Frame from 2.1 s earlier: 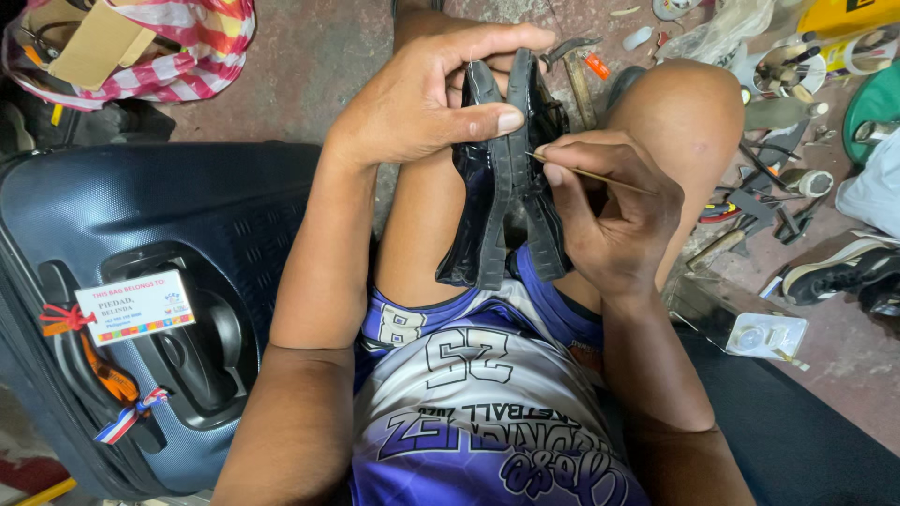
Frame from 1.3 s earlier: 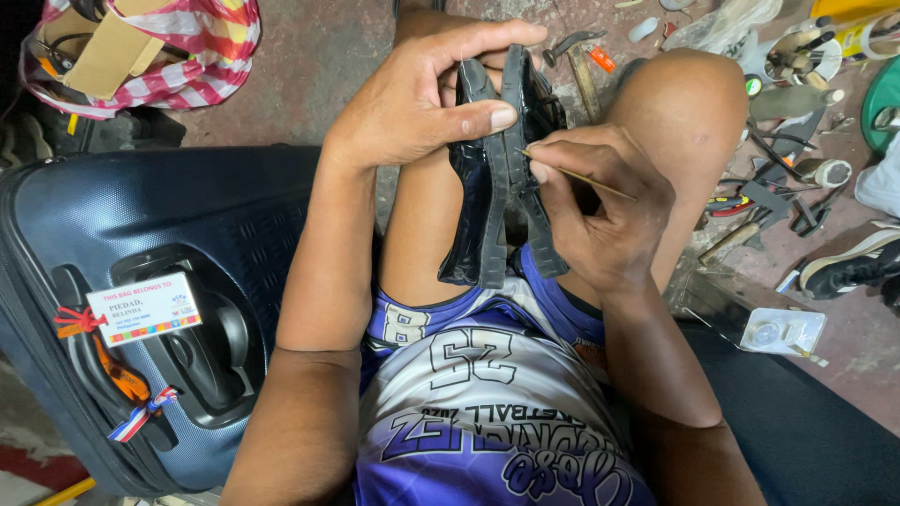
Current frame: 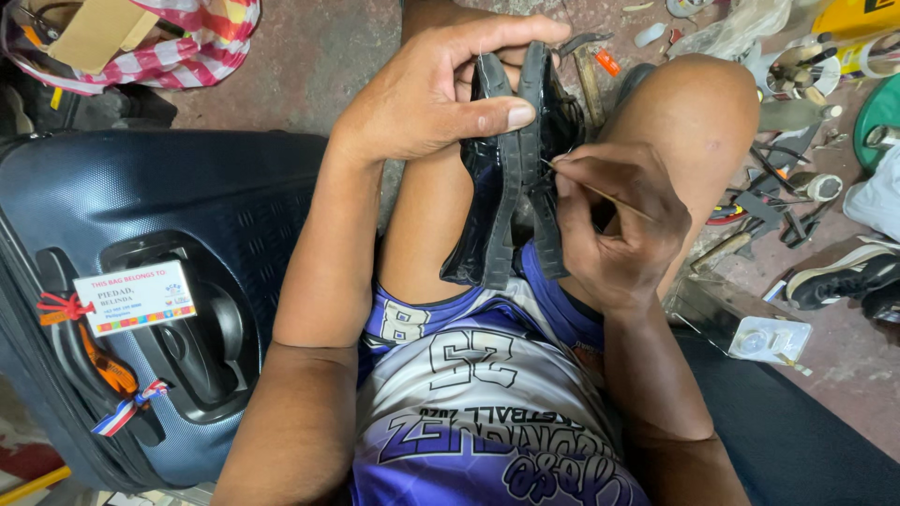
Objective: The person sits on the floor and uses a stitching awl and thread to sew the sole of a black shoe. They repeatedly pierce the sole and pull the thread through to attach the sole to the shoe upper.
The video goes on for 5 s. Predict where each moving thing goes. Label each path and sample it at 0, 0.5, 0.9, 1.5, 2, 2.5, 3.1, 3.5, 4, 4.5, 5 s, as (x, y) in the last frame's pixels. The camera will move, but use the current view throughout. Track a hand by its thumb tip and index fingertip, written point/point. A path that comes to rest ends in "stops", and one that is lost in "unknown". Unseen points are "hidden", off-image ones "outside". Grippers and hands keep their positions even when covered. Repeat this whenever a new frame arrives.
black patent shoe with gray sole: (487, 176) (483, 177) (484, 176) (401, 95) (351, 136) hidden hidden hidden hidden hidden hidden
black patent shoe with gray sole: (548, 157) (553, 166) (546, 163) (592, 146) (605, 132) (578, 181) (566, 32) (549, 27) outside outside outside
thin wooden stick: (598, 190) (711, 176) (622, 170) (687, 144) (695, 122) (625, 130) (724, 118) (761, 114) hidden hidden hidden
left hand: (526, 125)/(555, 38) (518, 123)/(546, 48) (518, 113)/(543, 25) outside (372, 70)/outside (605, 148)/(623, 126) (536, 5)/(514, 39) (542, 46)/(535, 46) (514, 5)/(497, 42) outside outside
right hand: (567, 173)/(575, 168) (682, 173)/(642, 166) (566, 179)/(597, 205) (591, 172)/(657, 191) (594, 134)/(658, 161) (564, 163)/(584, 160) outside (759, 85)/(761, 82) (777, 47)/(789, 40) (689, 121)/(706, 114) (672, 121)/(684, 127)

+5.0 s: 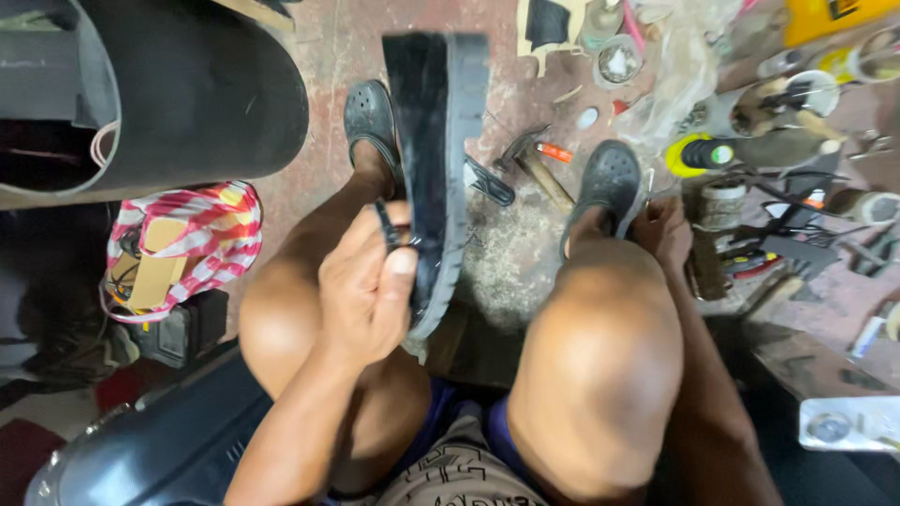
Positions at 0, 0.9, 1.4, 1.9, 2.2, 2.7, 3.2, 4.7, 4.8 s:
black patent shoe with gray sole: (433, 176) (493, 294) (465, 300) (436, 300) (402, 302) (367, 270) (335, 234) (412, 265) (413, 264)
slim awl with long thin needle: (650, 204) (622, 390) (612, 382) (604, 378) (601, 417) (735, 380) (644, 250) hidden hidden
left hand: (406, 248)/(422, 235) (462, 380)/(473, 345) (475, 305)/(453, 319) (451, 360)/(460, 332) (431, 367)/(437, 332) (391, 320)/(390, 308) (317, 263)/(334, 235) (428, 324)/(439, 296) (429, 323)/(442, 298)
right hand: (638, 193)/(654, 194) (584, 385)/(594, 382) (569, 382)/(571, 381) (575, 384)/(576, 374) (575, 395)/(572, 383) (756, 369)/(726, 327) (639, 232)/(633, 233) (511, 363)/(489, 337) (504, 363)/(485, 338)

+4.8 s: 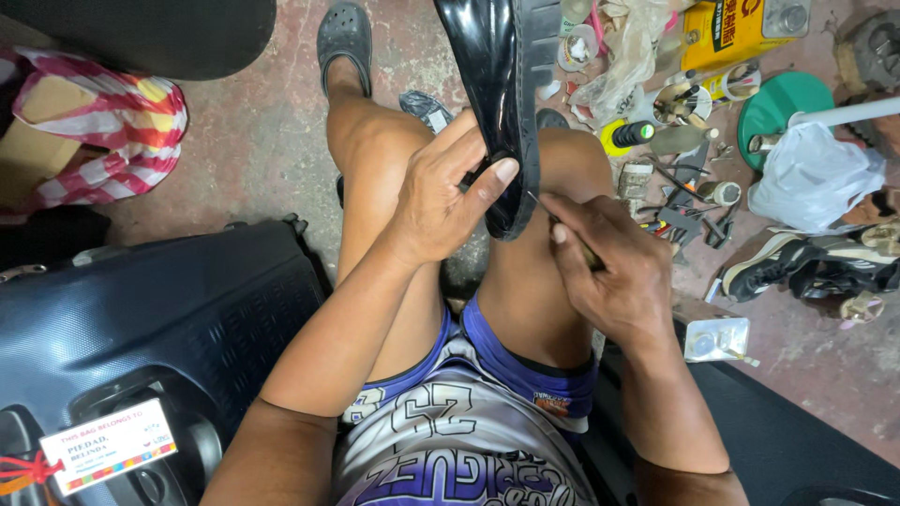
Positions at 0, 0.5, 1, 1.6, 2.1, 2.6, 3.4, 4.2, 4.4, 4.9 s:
black patent shoe with gray sole: (502, 96) (495, 98) (495, 103) (489, 105) (481, 118) (485, 122) (504, 125) (497, 125) stops
stitching awl with rounded wooden handle: (582, 246) (565, 224) (583, 211) (596, 215) (573, 182) (639, 206) (588, 239) (557, 224) (557, 223) (576, 209)
left hand: (508, 163)/(519, 143) (509, 155)/(497, 150) (499, 145)/(509, 127) (493, 135)/(498, 128) (472, 130)/(491, 122) (488, 148)/(494, 142) (502, 163)/(501, 153) (509, 163)/(501, 153) (510, 163)/(490, 160) (502, 155)/(495, 153)
right hand: (561, 223)/(551, 192) (553, 228)/(548, 187) (549, 201)/(544, 185) (559, 196)/(567, 177) (535, 186)/(551, 135) (607, 192)/(619, 167) (560, 224)/(549, 198) (553, 216)/(540, 188) (555, 217)/(542, 190) (542, 203)/(540, 190)

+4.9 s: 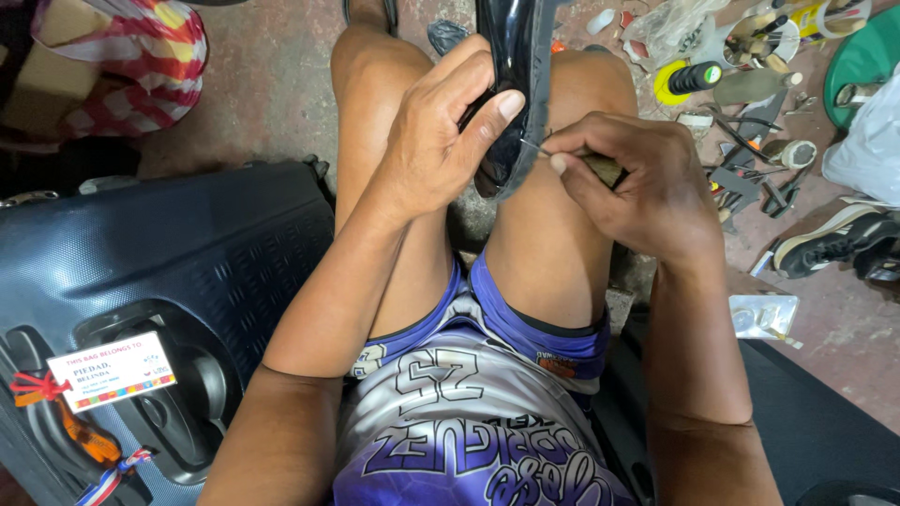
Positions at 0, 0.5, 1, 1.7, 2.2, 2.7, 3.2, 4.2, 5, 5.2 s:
stitching awl with rounded wooden handle: (596, 167) (596, 186) (596, 186) (605, 168) (608, 175) (602, 164) (609, 160) (610, 149) (658, 150) (596, 152)
right hand: (559, 158)/(558, 143) (572, 171)/(559, 145) (572, 161)/(565, 144) (580, 163)/(568, 140) (577, 163)/(563, 138) (565, 153)/(556, 141) (571, 156)/(569, 142) (561, 155)/(561, 147) (624, 150)/(623, 127) (555, 143)/(573, 120)

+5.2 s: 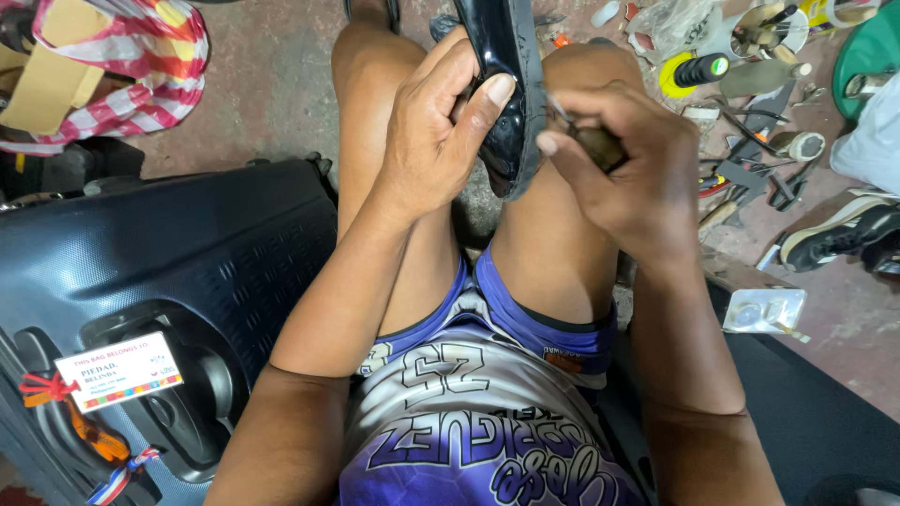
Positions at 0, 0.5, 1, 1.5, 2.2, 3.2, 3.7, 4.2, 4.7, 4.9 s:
black patent shoe with gray sole: (508, 60) (496, 67) (502, 72) (514, 89) (524, 97) stops
stitching awl with rounded wooden handle: (593, 143) (639, 132) (620, 165) (605, 169) (611, 221) (597, 211) (587, 194) (611, 170) (613, 174) (628, 176)
left hand: (508, 82)/(504, 87) (487, 95)/(501, 75) (501, 86)/(500, 84) (515, 112)/(512, 99) (526, 120)/(519, 110) (526, 116)/(516, 109) (527, 117)/(516, 106) (520, 105)/(514, 99) (524, 103)/(510, 102) (521, 104)/(503, 105)
right hand: (553, 136)/(569, 112) (606, 110)/(610, 125) (568, 161)/(576, 123) (562, 166)/(575, 169) (581, 204)/(575, 173) (576, 195)/(567, 170) (572, 189)/(565, 170) (567, 173)/(565, 160) (569, 173)/(572, 171) (590, 187)/(590, 189)

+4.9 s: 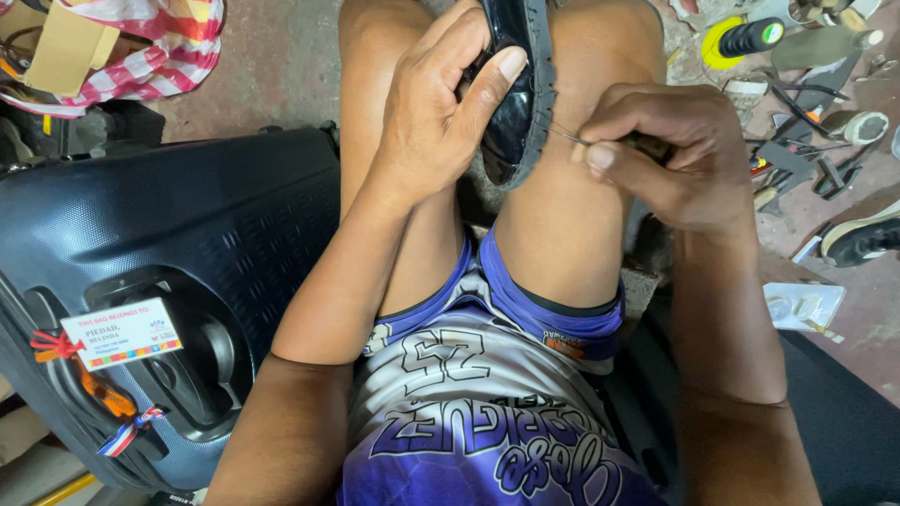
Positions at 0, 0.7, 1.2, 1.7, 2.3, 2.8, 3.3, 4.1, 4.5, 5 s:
black patent shoe with gray sole: (520, 56) (518, 58) (507, 59) (481, 60) (473, 46) (465, 63) (456, 81) (468, 95) (466, 107) (484, 99)
stitching awl with rounded wooden handle: (633, 145) (601, 162) (614, 146) (618, 138) (585, 137) (583, 151) (634, 197) (705, 208) (596, 247) (571, 236)
left hand: (519, 61)/(501, 63) (517, 66)/(502, 62) (495, 59)/(494, 64) (461, 55)/(488, 43) (456, 52)/(481, 38) (456, 78)/(454, 72) (448, 78)/(425, 84) (468, 127)/(462, 106) (476, 139)/(454, 127) (493, 131)/(458, 129)
right hand: (592, 155)/(592, 159) (571, 144)/(569, 121) (571, 148)/(578, 105) (577, 142)/(577, 142) (542, 128)/(549, 134) (536, 128)/(553, 125) (615, 158)/(612, 169) (710, 166)/(699, 147) (562, 211)/(546, 185) (546, 205)/(523, 176)

